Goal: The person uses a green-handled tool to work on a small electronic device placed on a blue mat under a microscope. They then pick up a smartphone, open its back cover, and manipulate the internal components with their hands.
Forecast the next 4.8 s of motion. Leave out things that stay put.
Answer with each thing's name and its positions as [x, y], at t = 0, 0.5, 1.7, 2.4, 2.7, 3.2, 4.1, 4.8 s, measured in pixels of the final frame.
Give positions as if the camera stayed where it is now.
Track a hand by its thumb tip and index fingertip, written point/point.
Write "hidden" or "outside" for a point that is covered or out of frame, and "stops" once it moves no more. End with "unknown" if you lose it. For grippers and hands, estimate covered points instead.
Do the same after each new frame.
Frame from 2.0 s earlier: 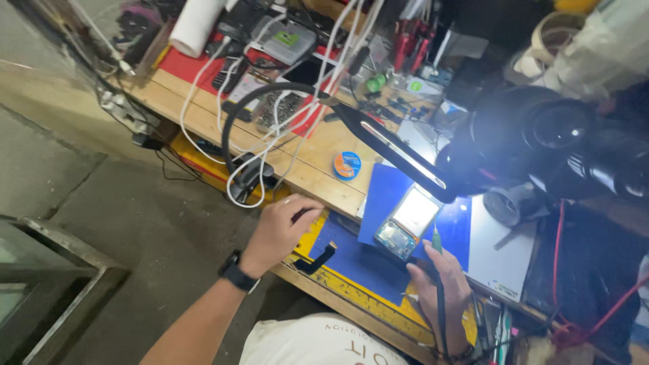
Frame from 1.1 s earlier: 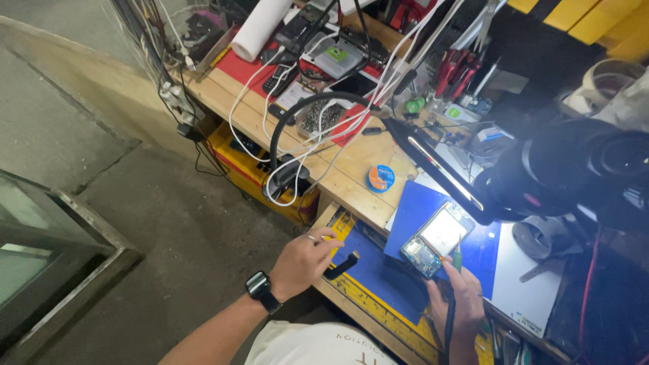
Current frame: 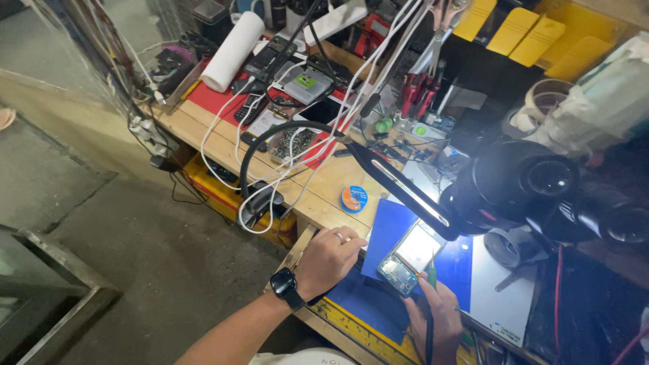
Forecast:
green-handled soldering iron: [432, 278] [451, 280] hidden hidden hidden hidden hidden hidden
black flex cable: hidden hidden hidden hidden hidden hidden [325, 292] [360, 291]
left hand: [358, 253]/[364, 244] [414, 272]/[417, 248] [418, 285]/[420, 246] [406, 287]/[420, 249] [399, 284]/[417, 250] [387, 288]/[399, 244] [340, 271]/[335, 265] [334, 301]/[328, 297]
right hand: [405, 298]/[422, 280] [418, 304]/[445, 286] [576, 164]/[590, 162] [564, 241]/[584, 221] [473, 315]/[489, 289] [428, 289]/[458, 261] [419, 287]/[446, 254] [414, 317]/[443, 299]

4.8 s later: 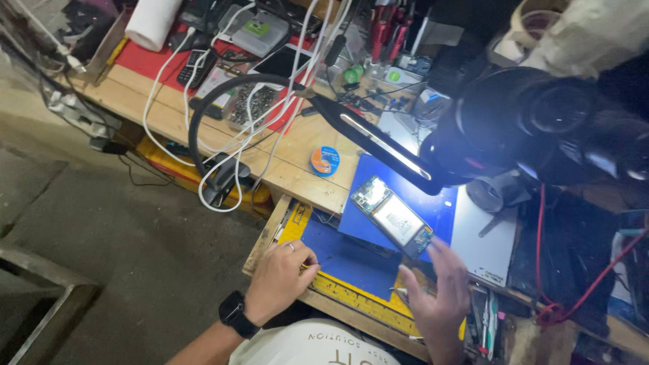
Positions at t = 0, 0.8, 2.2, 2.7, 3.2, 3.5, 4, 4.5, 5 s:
black flex cable: [344, 253] [385, 247] [389, 220] stops
left hand: [317, 267]/[310, 265] [374, 235]/[376, 230] [370, 246]/[373, 202] [365, 250]/[374, 200] [359, 249]/[378, 203] stops
right hand: [399, 272]/[427, 251] [401, 261]/[399, 250] [396, 236]/[395, 220] [396, 236]/[394, 220] [395, 236]/[394, 220] [396, 236]/[394, 220] [398, 235]/[394, 219] [399, 239]/[400, 225] [401, 240]/[400, 226]

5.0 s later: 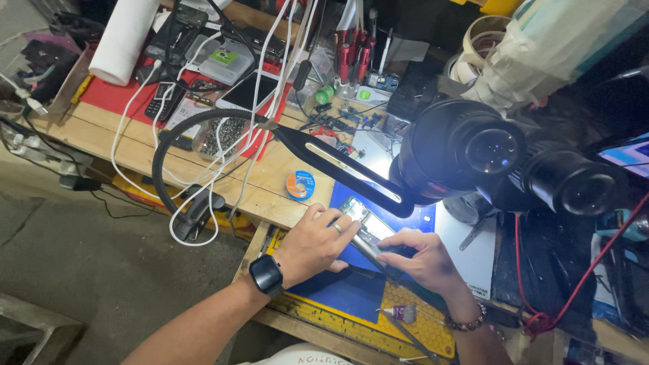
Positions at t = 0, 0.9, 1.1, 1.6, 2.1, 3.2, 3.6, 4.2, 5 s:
right hand: [381, 259]/[379, 245] [369, 271]/[385, 230] [358, 259]/[368, 224] [357, 257]/[363, 222] [359, 248]/[362, 219] [362, 246]/[359, 228] [361, 245]/[359, 227] [363, 248]/[363, 229] [358, 251]/[361, 225]

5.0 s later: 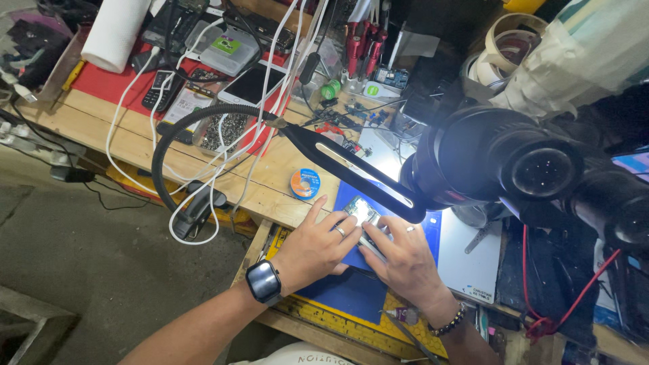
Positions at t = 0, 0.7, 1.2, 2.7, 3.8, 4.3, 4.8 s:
left hand: [341, 271]/[360, 228] [346, 246]/[364, 221] [346, 243]/[362, 223] [345, 245]/[359, 223] [374, 281]/[403, 253] [378, 275]/[399, 252] [381, 276]/[400, 253]
right hand: [362, 252]/[366, 226] [370, 266]/[385, 231] [369, 265]/[387, 228] [370, 266]/[381, 217] [392, 288]/[408, 257] [389, 287]/[406, 257] [389, 286]/[412, 255]

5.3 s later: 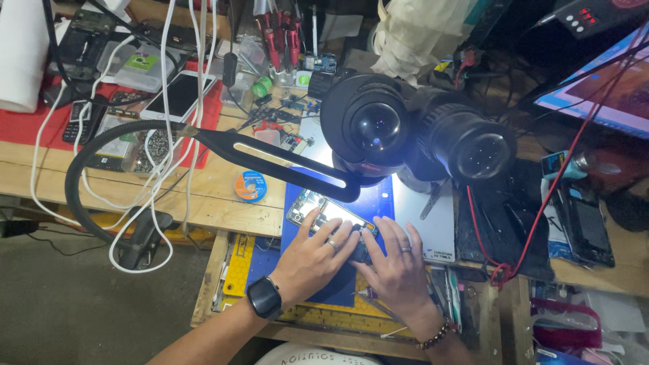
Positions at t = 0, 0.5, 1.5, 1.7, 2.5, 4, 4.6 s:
right hand: [355, 265]/[366, 231] [353, 268]/[379, 222] [353, 269]/[369, 229] [354, 269]/[368, 230] [355, 269]/[378, 224] stops

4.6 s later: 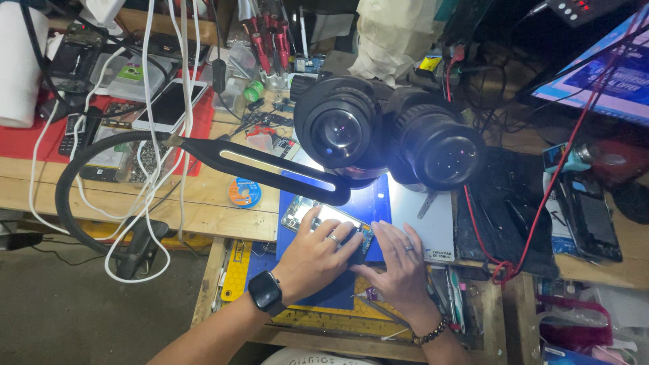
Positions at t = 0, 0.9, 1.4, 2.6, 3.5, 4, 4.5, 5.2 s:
left hand: [346, 258]/[359, 234] [345, 259]/[355, 229] [347, 258]/[355, 232] [344, 258]/[354, 235] [341, 258]/[353, 233] [309, 260]/[299, 233] [304, 257]/[291, 224] [302, 259]/[294, 222]
right hand: [352, 269]/[377, 225] [352, 269]/[370, 229] [352, 269]/[368, 231] [351, 269]/[362, 234] [354, 270]/[365, 231] [348, 272]/[362, 231] [301, 268]/[304, 226] [305, 267]/[309, 222]

